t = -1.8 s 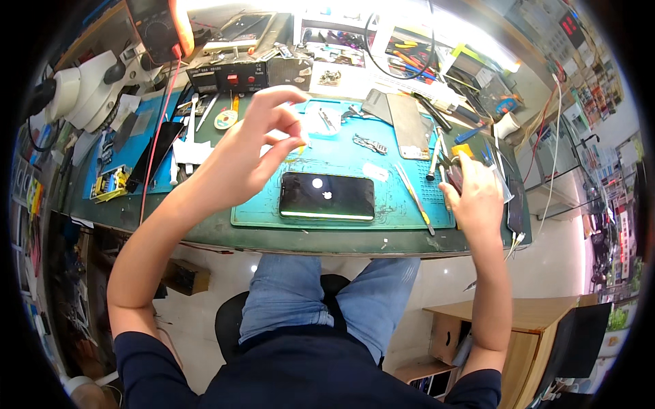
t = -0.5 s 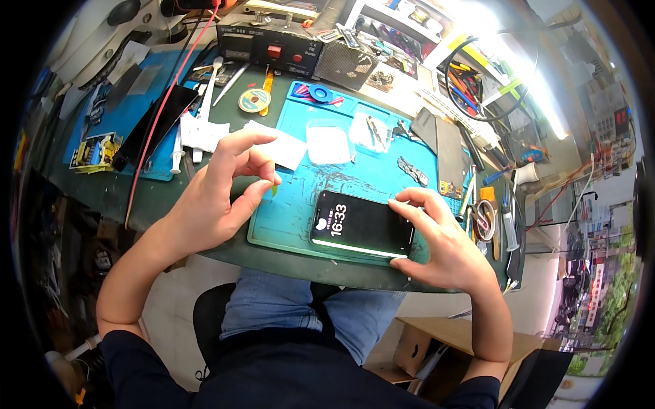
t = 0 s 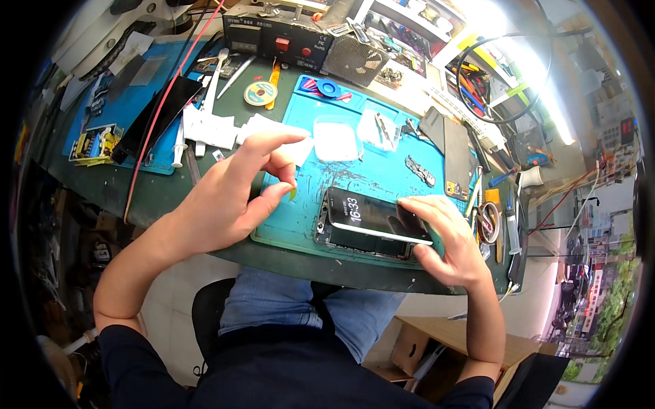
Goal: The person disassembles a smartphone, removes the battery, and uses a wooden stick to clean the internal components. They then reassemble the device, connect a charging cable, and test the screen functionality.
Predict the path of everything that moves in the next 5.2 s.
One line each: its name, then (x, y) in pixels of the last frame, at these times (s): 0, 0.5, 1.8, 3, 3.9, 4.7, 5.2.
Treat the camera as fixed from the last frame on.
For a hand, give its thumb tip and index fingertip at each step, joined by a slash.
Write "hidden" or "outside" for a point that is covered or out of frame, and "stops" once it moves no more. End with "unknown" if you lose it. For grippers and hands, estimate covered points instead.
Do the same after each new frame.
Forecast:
black smartphone: (374, 222) (373, 222) (387, 210) (360, 179) (372, 192) (384, 206) (391, 213)
metal tweezers: hidden hidden (443, 224) (378, 253) (469, 262) hidden hidden
small piece of yellow tape: (293, 192) (303, 207) (324, 185) (330, 186) (328, 186) (323, 188) hidden
left hand: (282, 193)/(300, 133) (293, 208)/(318, 146) (331, 171)/(343, 115) (341, 174)/(351, 119) (338, 173)/(350, 120) (330, 180)/(341, 123) (309, 197)/(340, 142)
right hand: (416, 247)/(407, 202) (427, 212)/(415, 180) (447, 234)/(451, 221) (350, 257)/(348, 237) (455, 251)/(458, 243) (434, 188)/(438, 167) (427, 185)/(427, 171)

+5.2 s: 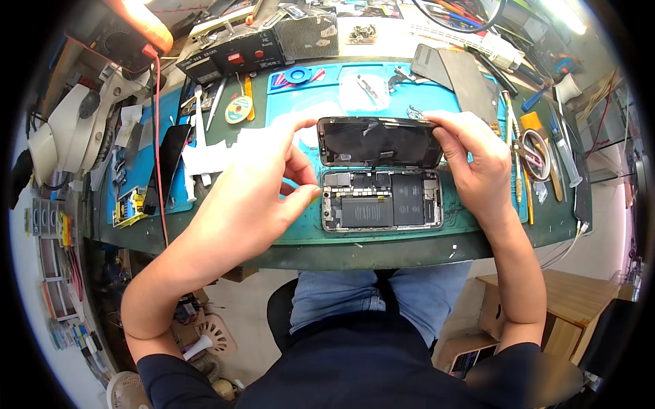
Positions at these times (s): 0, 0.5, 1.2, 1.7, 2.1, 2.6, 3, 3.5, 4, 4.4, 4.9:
black smartphone: (381, 182) (382, 181) (373, 179) (365, 185) (378, 198) (386, 197) (382, 200) (387, 206) (308, 97) (294, 105) (301, 116)
small piece of yellow tape: hidden hidden (331, 179) (337, 181) (305, 173) (264, 163) (268, 141) (275, 125) (292, 65) (311, 17) (336, 21)
left hand: (309, 189)/(318, 123) (308, 190)/(302, 132) (331, 169)/(330, 112) (331, 174)/(335, 119) (300, 216)/(297, 143) (259, 163)/(240, 106) (265, 140)/(243, 87) (246, 176)/(231, 110) (185, 56)/(265, 22) (200, 50)/(305, 24) (192, 61)/(320, 23)
right hand: (437, 132)/(431, 116) (433, 135)/(429, 119) (400, 183)/(392, 167) (385, 174)/(378, 149) (428, 194)/(420, 176) (421, 233)/(406, 211) (416, 236)/(402, 188) (412, 236)/(401, 158) (306, 174)/(359, 63) (348, 206)/(324, 160) (351, 174)/(344, 110)

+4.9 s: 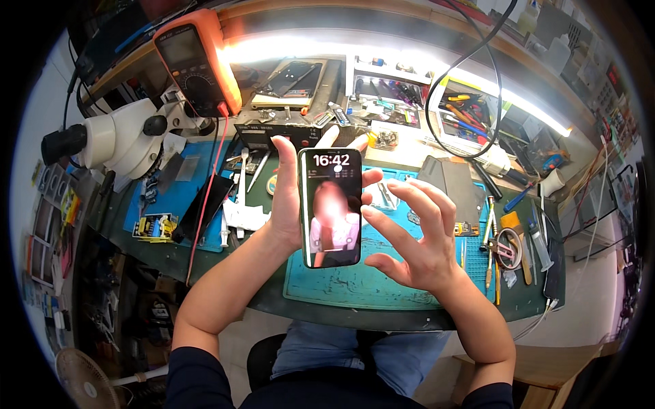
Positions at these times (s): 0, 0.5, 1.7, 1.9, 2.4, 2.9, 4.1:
black smartphone: (332, 208) (326, 209) (327, 209) (325, 209) (345, 208) (338, 208) (326, 208)
small piece of yellow tape: (372, 139) (366, 136) (366, 138) (363, 139) stops
left hand: (260, 137)/(359, 135) (249, 142)/(344, 127) (262, 138)/(326, 130) (258, 141)/(326, 133) (285, 162)/(316, 128) (264, 151)/(323, 128) (256, 144)/(321, 130)
right hand: (361, 258)/(366, 215) (353, 263)/(358, 217) (361, 255)/(367, 217) (362, 254)/(366, 217) (336, 259)/(376, 192) (334, 263)/(370, 196) (332, 268)/(356, 206)

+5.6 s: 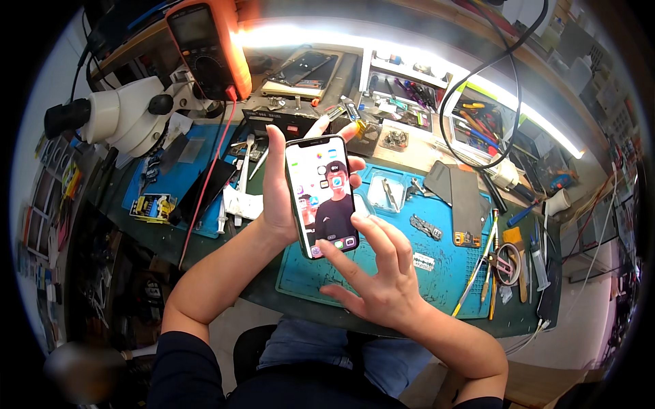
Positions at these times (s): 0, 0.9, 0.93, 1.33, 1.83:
small piece of yellow tape: (361, 127) (365, 131) (366, 130) (371, 138) (372, 141)
right hand: (329, 286)/(326, 247) (341, 272)/(346, 233) (342, 271)/(348, 231) (343, 266)/(352, 221) (338, 275)/(338, 234)

